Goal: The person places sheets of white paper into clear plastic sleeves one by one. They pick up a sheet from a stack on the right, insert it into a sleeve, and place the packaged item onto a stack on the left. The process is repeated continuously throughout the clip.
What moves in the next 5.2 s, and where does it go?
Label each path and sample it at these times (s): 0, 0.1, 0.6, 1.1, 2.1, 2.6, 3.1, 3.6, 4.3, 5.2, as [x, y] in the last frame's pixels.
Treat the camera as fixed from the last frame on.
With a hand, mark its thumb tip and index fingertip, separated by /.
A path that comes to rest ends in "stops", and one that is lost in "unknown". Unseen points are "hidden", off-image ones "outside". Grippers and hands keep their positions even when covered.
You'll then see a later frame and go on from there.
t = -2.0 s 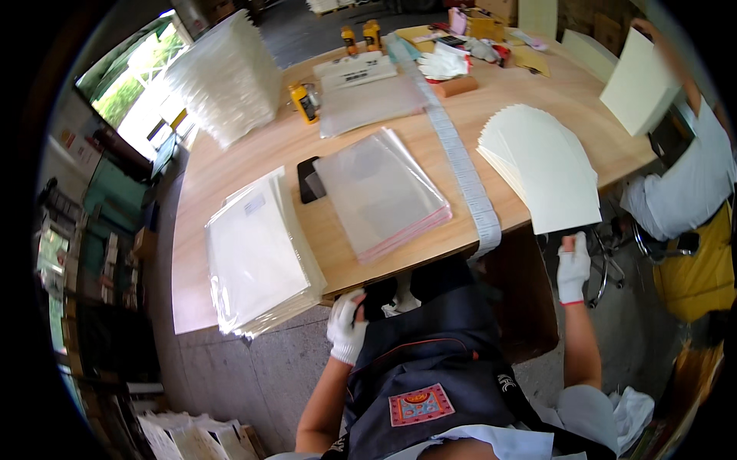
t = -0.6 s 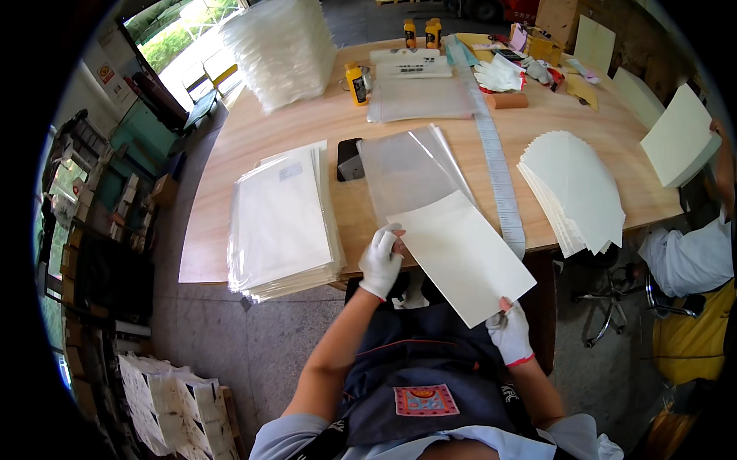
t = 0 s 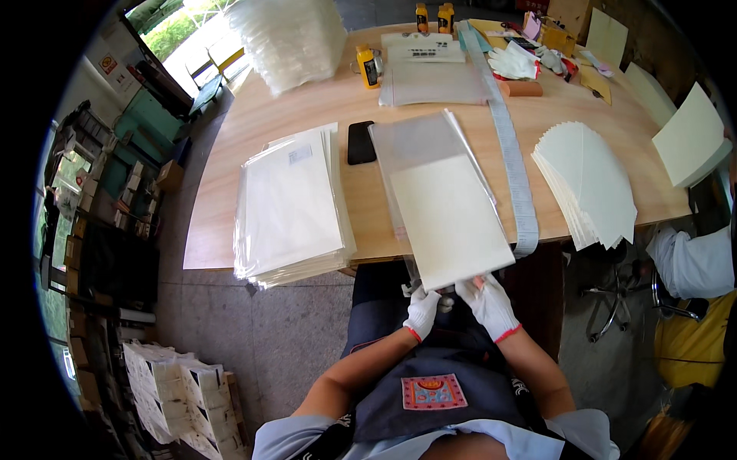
white paper sheet: [450, 221] [440, 206] [433, 203] [431, 209] [423, 217] [426, 217] [425, 217] [425, 217] [415, 232] [424, 262]
clear plastic sleeve: [438, 201] [437, 201] [432, 209] [431, 213] [423, 217] [426, 219] [425, 218] [425, 218] [415, 233] [421, 261]
long strip of labels: [511, 155] [511, 155] [511, 155] [511, 155] [511, 155] [519, 171] [516, 173] [518, 152] [510, 149] [510, 149]
small label sticker: hidden hidden hidden hidden hidden hidden hidden [517, 278] [423, 271] [443, 214]
left hand: [438, 285]/[441, 281] [435, 281]/[439, 280] [402, 277]/[407, 281] [396, 278]/[402, 281] [390, 274]/[384, 268] [412, 292]/[414, 287] [498, 277]/[503, 277] [507, 272]/[508, 274] [382, 295]/[384, 294] [378, 308]/[380, 299]
right hand: [483, 273]/[474, 266] [485, 262]/[472, 252] [416, 282]/[420, 277] [420, 293]/[422, 285] [478, 255]/[485, 258] [515, 268]/[522, 260] [521, 290]/[530, 277] [523, 294]/[531, 290] [434, 263]/[430, 263] [470, 294]/[482, 296]

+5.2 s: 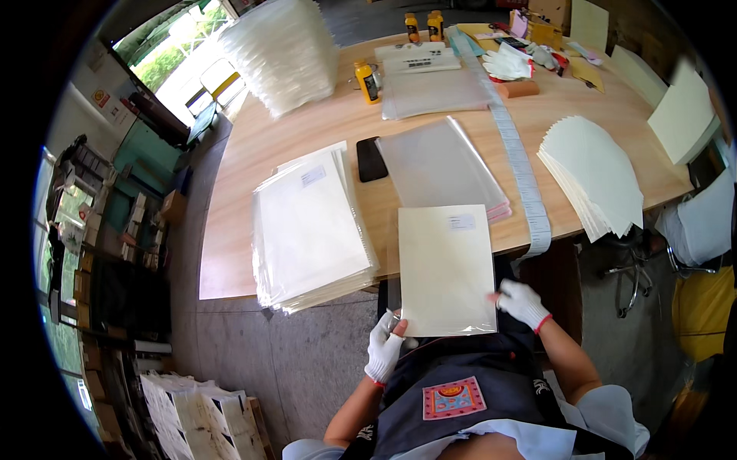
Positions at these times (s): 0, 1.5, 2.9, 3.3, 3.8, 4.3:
white paper sheet: [447, 270] [305, 224] stops
clear plastic sleeve: [444, 270] [305, 224] stops
small label sticker: [462, 222] [315, 173] stops
white paper sheet: [599, 175] [607, 181] [495, 254] [499, 239] [488, 240] [456, 211]
clear plastic sleeve: [440, 169] [440, 169] [440, 173] [440, 169] [445, 182] [455, 212]
left hand: [406, 321]/[407, 311] [415, 282]/[418, 275] [417, 219]/[423, 209] [425, 228]/[434, 212] [463, 259]/[466, 254] [435, 283]/[438, 286]
right hand: [493, 297]/[504, 298] [648, 218]/[645, 217] [557, 264]/[547, 258] [550, 268]/[542, 259] [538, 267]/[533, 269] [486, 288]/[475, 286]

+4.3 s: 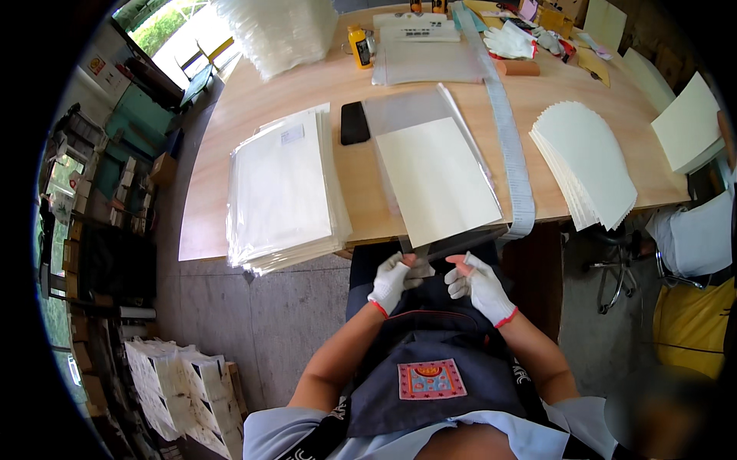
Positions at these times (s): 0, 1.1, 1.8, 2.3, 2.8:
long strip of labels: [508, 132] [508, 132] [508, 132] [518, 143] [545, 158]
white paper sheet: [439, 182] [436, 190] [425, 196] stops
clear plastic sleeve: [436, 182] [436, 200] [425, 199] stops
left hand: [410, 254]/[414, 258] [384, 269]/[384, 258] [385, 253]/[374, 247] [444, 225]/[450, 209] [505, 258]/[506, 258]
right hand: [462, 264]/[451, 261] [540, 327]/[546, 326] [496, 228]/[498, 236] [514, 251]/[517, 241] [526, 275]/[534, 270]

